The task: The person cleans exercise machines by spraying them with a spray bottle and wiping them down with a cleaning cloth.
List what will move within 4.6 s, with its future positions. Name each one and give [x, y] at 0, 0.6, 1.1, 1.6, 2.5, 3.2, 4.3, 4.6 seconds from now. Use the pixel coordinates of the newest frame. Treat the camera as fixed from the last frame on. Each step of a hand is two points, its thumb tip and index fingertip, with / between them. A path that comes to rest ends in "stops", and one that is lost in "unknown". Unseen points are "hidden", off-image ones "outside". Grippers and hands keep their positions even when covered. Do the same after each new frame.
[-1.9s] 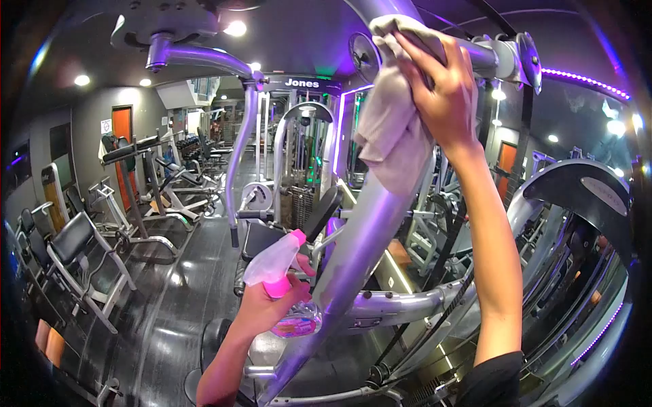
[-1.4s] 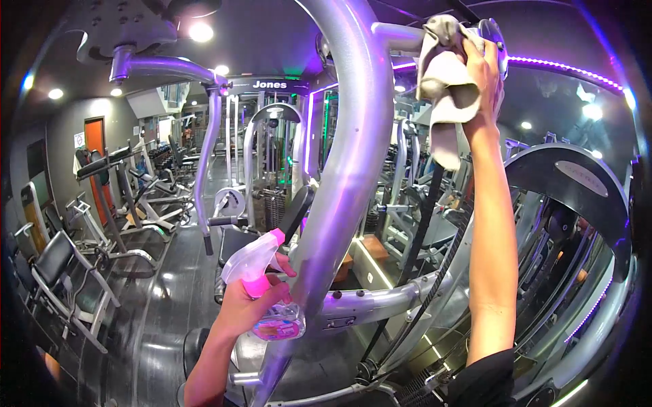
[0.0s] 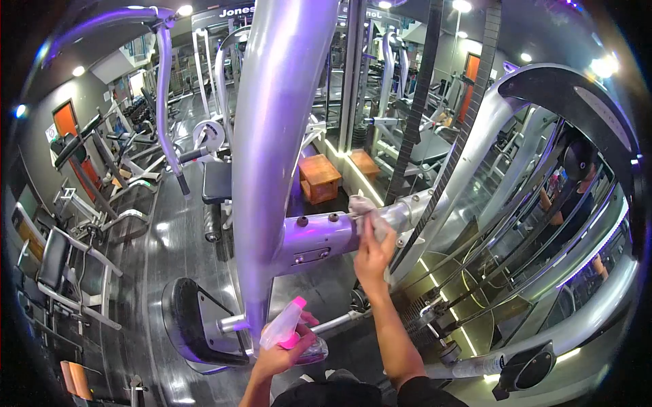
clear spray bottle with pink nozzle: [293, 338] [303, 343] [290, 356] [274, 359] [261, 403] outside [259, 406] [259, 406]
beige cleaning cloth: [367, 215] [354, 255] [330, 268] [254, 271] [249, 311] [227, 320] [212, 330] [216, 327]
left hand: [313, 336]/[310, 319] [321, 341]/[315, 321] [306, 349]/[294, 330] [286, 352]/[270, 336] [266, 393]/[247, 382] [271, 404]/[256, 397] [264, 399]/[246, 391] [266, 400]/[252, 393]
right hand: [363, 236]/[367, 213] [344, 252]/[354, 232] [324, 277]/[324, 267] [265, 273]/[254, 269] [260, 324]/[249, 319] [234, 329]/[224, 320] [204, 319]/[203, 309] [209, 316]/[207, 307]

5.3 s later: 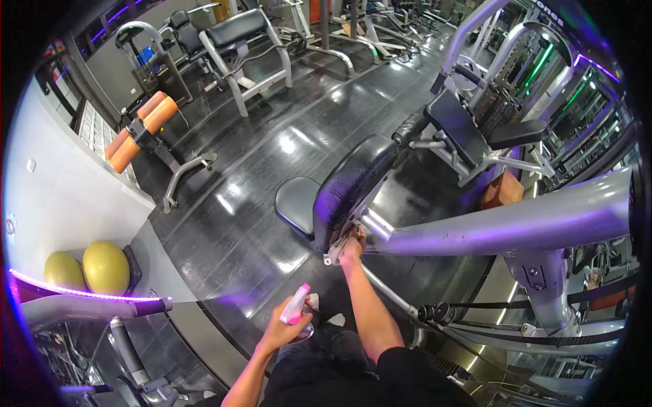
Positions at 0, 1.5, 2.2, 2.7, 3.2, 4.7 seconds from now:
clear spray bottle with pink nozzle: [297, 315] [291, 310] [329, 310] [318, 304] [296, 312] outside
beige cleaning cloth: [348, 239] [403, 220] [485, 240] [458, 243] [377, 251] outside
left hand: [310, 317]/[308, 299] [306, 310]/[303, 291] [344, 311]/[346, 288] [331, 305]/[332, 285] [309, 313]/[310, 294] outside
right hand: [351, 227]/[356, 224] [393, 236]/[392, 219] [473, 267]/[472, 250] [443, 248]/[450, 248] [377, 265]/[380, 253] outside

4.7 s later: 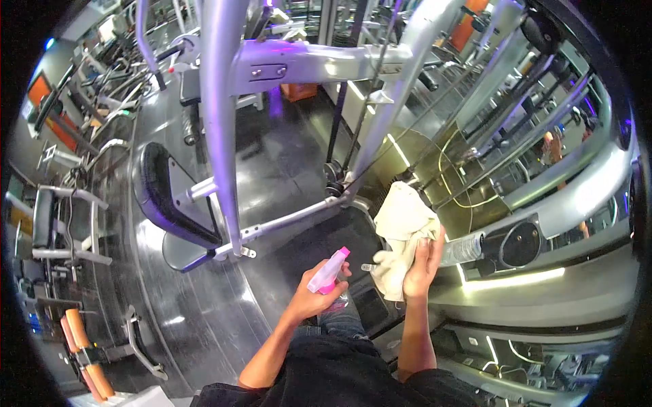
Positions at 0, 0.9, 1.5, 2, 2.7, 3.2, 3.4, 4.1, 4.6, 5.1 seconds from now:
clear spray bottle with pink nozzle: [330, 284] [382, 275] [432, 275] [543, 242] [465, 235] [291, 220] [233, 193] [200, 252] [154, 270] [134, 235]
beige cleaning cloth: [402, 232] [509, 245] [507, 255] [591, 195] [532, 235] [341, 111] [239, 36] [213, 89] [180, 133] [137, 159]
left hand: [347, 286]/[346, 264] [395, 282]/[403, 261] [445, 281]/[451, 255] [556, 257]/[560, 222] [485, 240]/[485, 203] [309, 211]/[299, 195] [250, 179]/[234, 159] [211, 241]/[198, 225] [161, 260]/[149, 250] [141, 227]/[134, 213]
right hand: [418, 239]/[429, 216] [517, 251]/[525, 241] [516, 260]/[523, 246] [589, 209]/[597, 192] [539, 254]/[551, 231] [341, 113]/[352, 80] [248, 38]/[238, 7] [233, 95]/[213, 86] [198, 138]/[180, 124] [141, 155]/[131, 147]

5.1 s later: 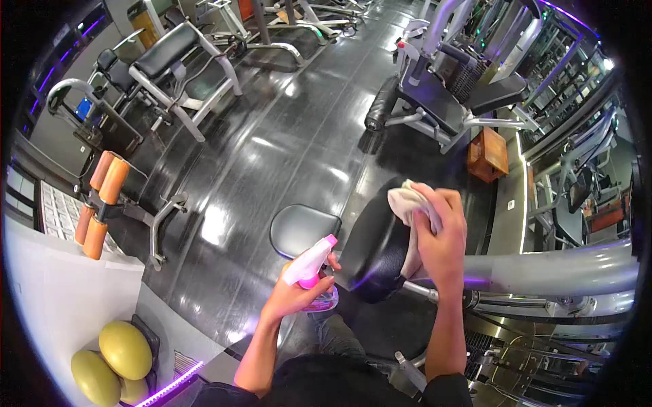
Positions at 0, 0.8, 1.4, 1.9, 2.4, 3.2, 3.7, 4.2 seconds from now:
clear spray bottle with pink nozzle: [313, 278] [287, 218] [278, 174] [268, 190] [278, 204] [282, 204] [275, 183] [282, 181]
beige cleaning cloth: [412, 214] [409, 197] [442, 211] [380, 286] [270, 256] [260, 232] [313, 247] [322, 222]
left hand: [332, 280]/[333, 249] [305, 225]/[310, 187] [281, 187]/[295, 176] [269, 199]/[275, 198] [279, 215]/[282, 212] [282, 213]/[285, 213] [274, 192]/[277, 191] [282, 188]/[285, 188]
right hand: [419, 213]/[417, 187] [415, 216]/[412, 185] [444, 234]/[459, 208] [372, 298]/[391, 311] [271, 259]/[278, 266] [259, 235]/[263, 243] [303, 247]/[317, 247] [312, 231]/[326, 224]

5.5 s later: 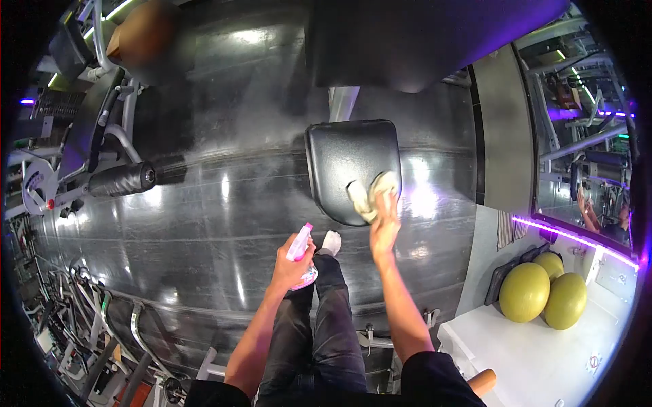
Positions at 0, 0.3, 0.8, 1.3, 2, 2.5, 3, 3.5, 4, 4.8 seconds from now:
clear spray bottle with pink nozzle: [301, 256] [298, 259] [294, 266] [296, 265] [298, 264] [305, 259] [298, 257] [304, 259] [301, 262] [291, 270]
beige cleaning cloth: [374, 195] [333, 163] [351, 215] [364, 186] [322, 182] [324, 163] [349, 177] [371, 162] [344, 229] [347, 226]
right hand: [381, 216]/[379, 193] [345, 171]/[332, 150] [359, 230]/[343, 214] [373, 181]/[374, 162] [338, 186]/[323, 180] [340, 174]/[320, 164] [362, 196]/[346, 190] [382, 177]/[374, 165] [348, 235]/[342, 220] [326, 235]/[323, 227]

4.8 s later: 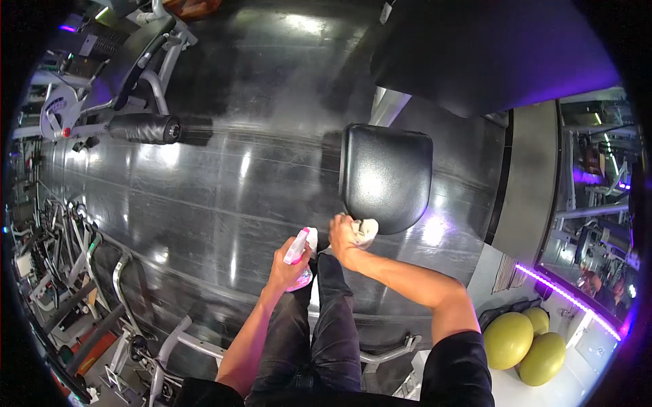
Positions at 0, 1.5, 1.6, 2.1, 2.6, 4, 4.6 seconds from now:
clear spray bottle with pink nozzle: [298, 259] [323, 256] [335, 240] [520, 61] [408, 124] [344, 151] [346, 153]
beige cleaning cloth: [363, 231] [412, 206] [409, 212] [426, 234] [596, 88] [452, 98] [459, 123]
left hand: [309, 251]/[306, 247] [338, 246]/[335, 239] [356, 231]/[353, 224] [550, 75]/[539, 61] [436, 124]/[433, 117] [367, 153]/[368, 142] [368, 157]/[371, 145]
right hand: [339, 234]/[338, 226] [413, 211]/[426, 197] [414, 214]/[425, 199] [434, 234]/[445, 215] unknown

